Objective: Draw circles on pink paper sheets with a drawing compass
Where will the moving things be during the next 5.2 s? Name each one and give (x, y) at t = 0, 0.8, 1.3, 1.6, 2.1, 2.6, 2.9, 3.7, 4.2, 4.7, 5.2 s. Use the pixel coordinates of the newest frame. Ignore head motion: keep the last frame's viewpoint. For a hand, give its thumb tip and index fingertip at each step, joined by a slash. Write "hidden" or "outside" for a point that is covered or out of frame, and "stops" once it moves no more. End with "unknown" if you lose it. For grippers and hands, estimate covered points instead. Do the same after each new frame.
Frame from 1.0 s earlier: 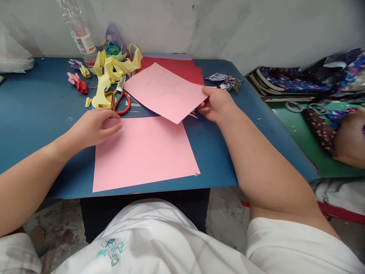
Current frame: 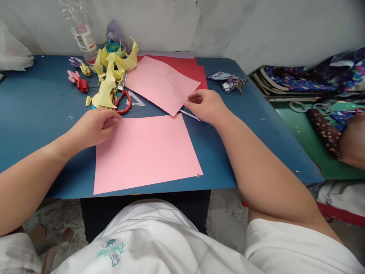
mostly blank pink sheet: (147, 152) (151, 151) (159, 150) (162, 151) (159, 147) stops
white and blue drawing compass: (191, 115) (200, 115) (193, 113) (188, 111) (123, 99) (115, 108) (114, 110) (115, 113) (115, 114) (113, 117) (105, 120)
left hand: (120, 125)/(121, 124) (120, 125)/(121, 123) (125, 122)/(123, 114) (121, 129)/(121, 120) (119, 124)/(118, 120) (118, 133)/(112, 135) (118, 132)/(109, 136) (116, 132)/(105, 136) (113, 131)/(108, 135) (112, 133)/(108, 138) (109, 132)/(112, 134)
right hand: (183, 105)/(187, 100) (196, 111)/(201, 109) unknown

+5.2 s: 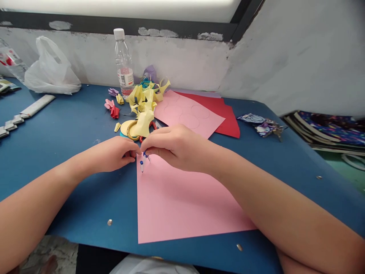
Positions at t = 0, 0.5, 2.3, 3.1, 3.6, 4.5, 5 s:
white and blue drawing compass: (144, 160) (149, 148) (162, 152) (161, 151) (161, 150) (144, 160) (146, 162)
left hand: (132, 159)/(135, 161) (135, 157)/(142, 148) (136, 159)/(141, 150) (140, 162)/(142, 151) (145, 169)/(146, 151) unknown
right hand: (146, 147)/(143, 158) (155, 134)/(157, 144) (178, 141)/(171, 150) unknown

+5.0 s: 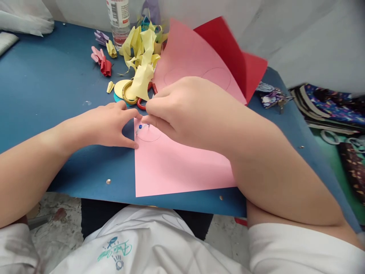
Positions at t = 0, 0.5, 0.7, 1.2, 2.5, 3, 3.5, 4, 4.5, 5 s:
pink sheet with six drawn circles: (195, 65) (195, 65) (195, 65) (195, 65) (195, 65) (195, 65) (190, 82) (189, 84) (189, 77) (189, 80)
white and blue drawing compass: (142, 127) (156, 126) (162, 126) (153, 117) (162, 108) (179, 127) (199, 105) (205, 104) (207, 92) (242, 89)

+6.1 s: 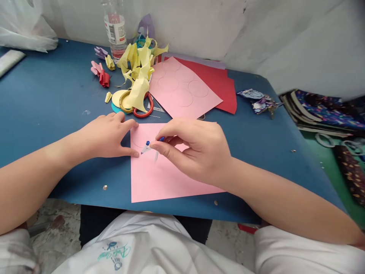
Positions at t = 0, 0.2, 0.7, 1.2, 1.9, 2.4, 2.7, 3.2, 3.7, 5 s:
white and blue drawing compass: (152, 147) (143, 153) (142, 154) (144, 152) (149, 149) (143, 165) (141, 170) (137, 160) (134, 162) hidden
left hand: (138, 153)/(135, 127) (138, 151)/(136, 126) (138, 152)/(137, 127) (137, 146)/(134, 126) (137, 145)/(136, 127) (137, 144)/(137, 127) (137, 145)/(137, 127) (136, 142)/(136, 127) (138, 143)/(138, 128) (137, 138)/(137, 126)
right hand: (147, 146)/(157, 151) (146, 151)/(149, 154) (143, 155)/(149, 153) (145, 153)/(156, 159) (152, 144)/(157, 152) (150, 155)/(147, 163) (147, 160)/(148, 172) (142, 146)/(143, 158) (135, 144)/(138, 156) (138, 170)/(165, 188)

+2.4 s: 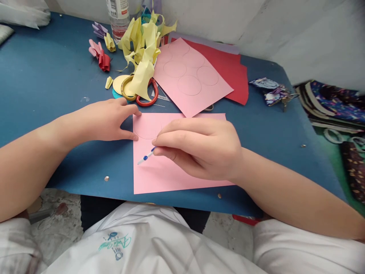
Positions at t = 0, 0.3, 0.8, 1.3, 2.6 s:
white and blue drawing compass: (147, 156) (145, 161) (140, 151) (136, 152) hidden
right hand: (155, 145)/(151, 153) (151, 151)/(151, 163) (146, 136)/(147, 149) (138, 133)/(141, 147) (141, 162)/(170, 181)

